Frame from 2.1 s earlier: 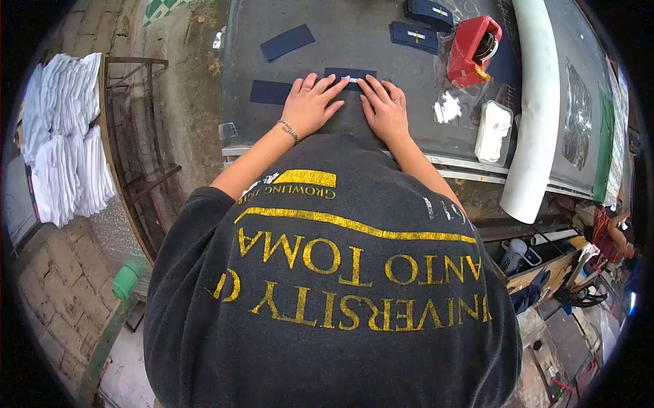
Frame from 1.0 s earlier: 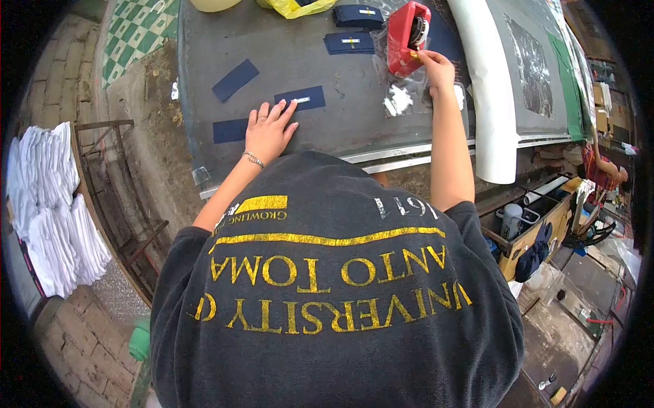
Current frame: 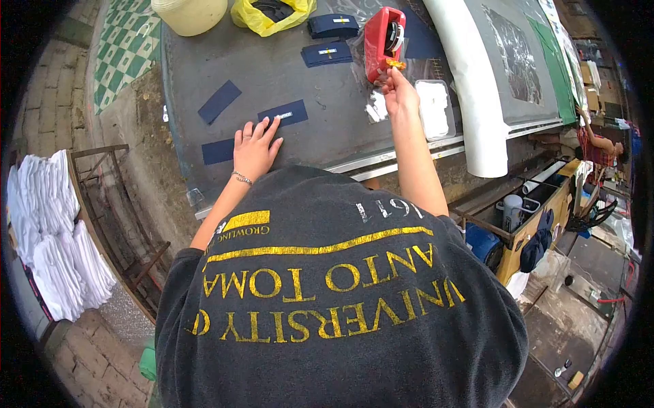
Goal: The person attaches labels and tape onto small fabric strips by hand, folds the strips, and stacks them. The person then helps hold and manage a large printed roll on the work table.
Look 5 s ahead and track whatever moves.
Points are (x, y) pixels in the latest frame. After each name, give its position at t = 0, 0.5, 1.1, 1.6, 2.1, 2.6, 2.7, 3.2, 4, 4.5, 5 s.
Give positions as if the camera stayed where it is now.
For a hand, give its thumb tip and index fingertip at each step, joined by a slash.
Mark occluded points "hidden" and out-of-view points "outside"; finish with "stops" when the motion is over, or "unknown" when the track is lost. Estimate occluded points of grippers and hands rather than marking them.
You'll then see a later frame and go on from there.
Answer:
navy fabric strip: (283, 114) (284, 114) (282, 115) (280, 117) (283, 117) (283, 120) (281, 119) (278, 116) (319, 56) (324, 51) (324, 51)
navy fabric strip: (221, 151) (221, 151) (221, 151) (221, 151) (221, 151) (221, 151) (221, 151) (221, 151) (222, 152) (235, 142) (282, 100)
small piece of amber tape: (392, 67) (393, 67) (393, 78) (283, 113) hidden hidden hidden hidden hidden hidden hidden
left hand: (278, 140)/(277, 118) (278, 140)/(277, 118) (278, 141)/(277, 118) (278, 139)/(275, 118) (278, 140)/(276, 119) (277, 141)/(276, 118) (276, 140)/(276, 118) (276, 140)/(276, 118) (222, 145)/(206, 136) (233, 143)/(224, 144) (264, 113)/(257, 103)
right hand: (395, 69)/(391, 69) (396, 70)/(391, 70) (392, 78)/(390, 81) (290, 113)/(289, 112) (286, 114)/(286, 113) (278, 120)/(272, 114) (282, 117)/(272, 109) (286, 117)/(279, 97) (330, 58)/(336, 50) (290, 101)/(289, 77) (296, 101)/(302, 87)

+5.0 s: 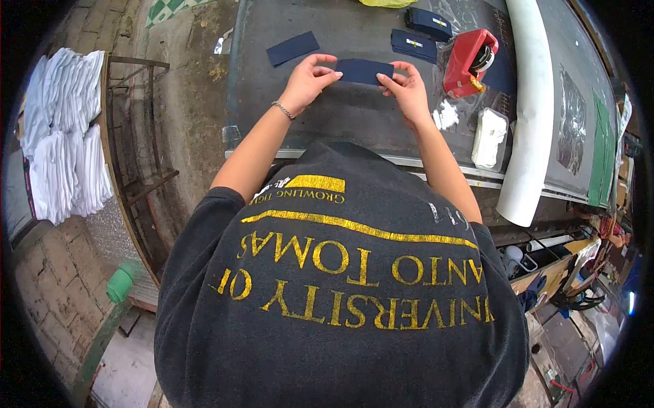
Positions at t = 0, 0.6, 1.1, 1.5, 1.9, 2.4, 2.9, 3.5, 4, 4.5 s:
navy fabric strip: (364, 71) (352, 86) (352, 87) (351, 87) (351, 87) (354, 86) (361, 87) (354, 84) stops
small white printed label: hidden hidden hidden hidden hidden hidden (456, 122) (452, 119) (374, 98) (363, 75)
left hand: (341, 76)/(335, 64) (332, 90)/(332, 82) (323, 84)/(326, 72) (327, 89)/(330, 76) (325, 86)/(331, 72) (334, 103)/(343, 91) (349, 96)/(355, 89) (371, 103)/(370, 102) (365, 96)/(364, 101) (336, 94)/(336, 82)
right hand: (377, 78)/(386, 67) (373, 91)/(373, 85) (377, 92)/(378, 81) (374, 95)/(376, 81) (374, 95)/(375, 80) (400, 97)/(405, 90) (453, 121)/(457, 122) (448, 123)/(451, 120) (386, 106)/(390, 99) (372, 77)/(374, 77)

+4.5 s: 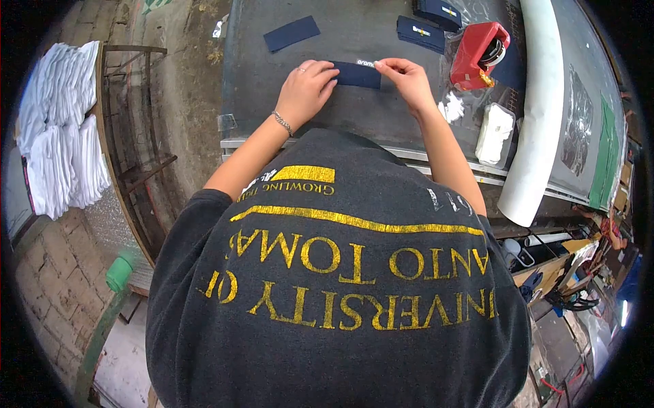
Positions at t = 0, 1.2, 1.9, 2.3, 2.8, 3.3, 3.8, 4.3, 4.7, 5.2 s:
small white printed label: (366, 63) (355, 76) stops
left hand: (336, 82)/(337, 70) (344, 96)/(344, 75) stops
right hand: (375, 65)/(377, 65) (372, 77)/(372, 72) (371, 96)/(368, 77) (371, 96)/(369, 76) (369, 96)/(366, 77) (369, 96)/(366, 77) (369, 98)/(370, 77) (368, 98)/(371, 77) (485, 68)/(489, 72) (498, 75)/(497, 78)

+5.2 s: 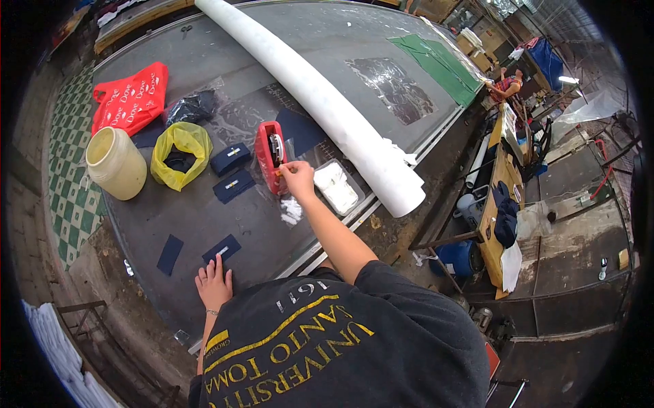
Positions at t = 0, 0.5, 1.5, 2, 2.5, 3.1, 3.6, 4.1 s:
small piece of amber tape: hidden (285, 173) (286, 176) (286, 177) (292, 188) (222, 248) stops
right hand: (286, 162)/(289, 162) (285, 174)/(291, 171) (287, 179)/(288, 178) (286, 178)/(286, 177) (291, 186)/(292, 187) (223, 246)/(221, 246) (222, 248)/(221, 245) (228, 252)/(222, 245)

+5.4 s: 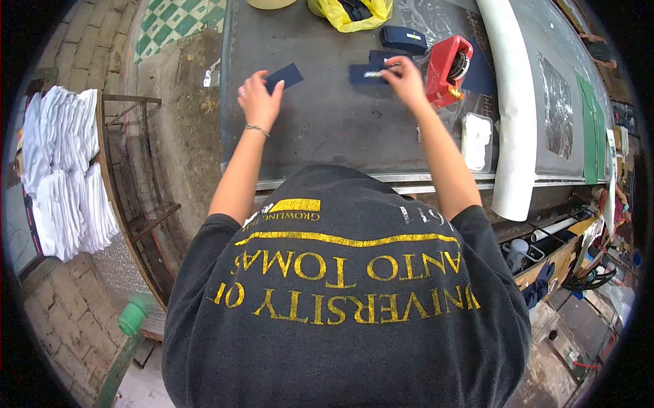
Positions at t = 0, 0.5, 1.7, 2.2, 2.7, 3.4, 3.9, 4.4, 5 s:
navy fabric strip: (372, 74) (391, 63) stops
navy fabric strip: (282, 79) (302, 82) (332, 114) (332, 117) (337, 117) (344, 111) (340, 110) stops
navy fabric strip: hidden hidden hidden hidden (329, 117) (276, 117) stops
small white printed label: (373, 74) (392, 63) stops
left hand: (284, 85)/(266, 74) (300, 89)/(291, 82) (325, 111)/(328, 110) (325, 113)/(330, 113) (325, 110)/(331, 112) (315, 113)/(303, 84) (322, 111)/(310, 109) (322, 115)/(311, 114) (317, 119)/(314, 106)
right hand: (380, 74)/(385, 64) (348, 82)/(352, 71) (336, 115)/(336, 108) (336, 117)/(336, 111) (344, 111)/(340, 108) (360, 112)/(365, 97) (360, 109)/(359, 104) (358, 113)/(358, 106) (360, 118)/(359, 101)

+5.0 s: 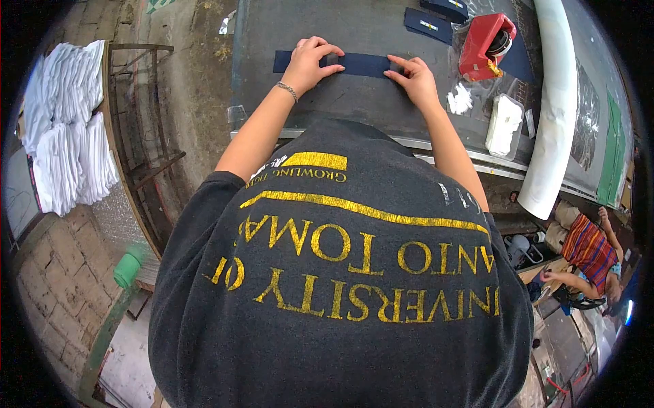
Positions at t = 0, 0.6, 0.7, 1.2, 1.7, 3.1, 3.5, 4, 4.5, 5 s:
small white printed label: hidden hidden hidden hidden hidden (460, 113) (463, 110) (462, 117) (419, 97) (410, 92)
left hand: (340, 68)/(339, 54) (339, 69)/(340, 53) (339, 68)/(340, 53) (340, 68)/(340, 54) (340, 68)/(341, 54) (378, 94)/(378, 86) (378, 97)/(379, 90) (380, 100)/(381, 94) (412, 98)/(411, 99) (395, 94)/(402, 86)
right hand: (388, 74)/(389, 57) (388, 76)/(389, 57) (388, 75)/(390, 57) (389, 76)/(390, 58) (404, 75)/(406, 60) (463, 111)/(464, 110) (463, 109)/(465, 108) (463, 110)/(463, 110) (427, 97)/(426, 90) (458, 108)/(461, 108)

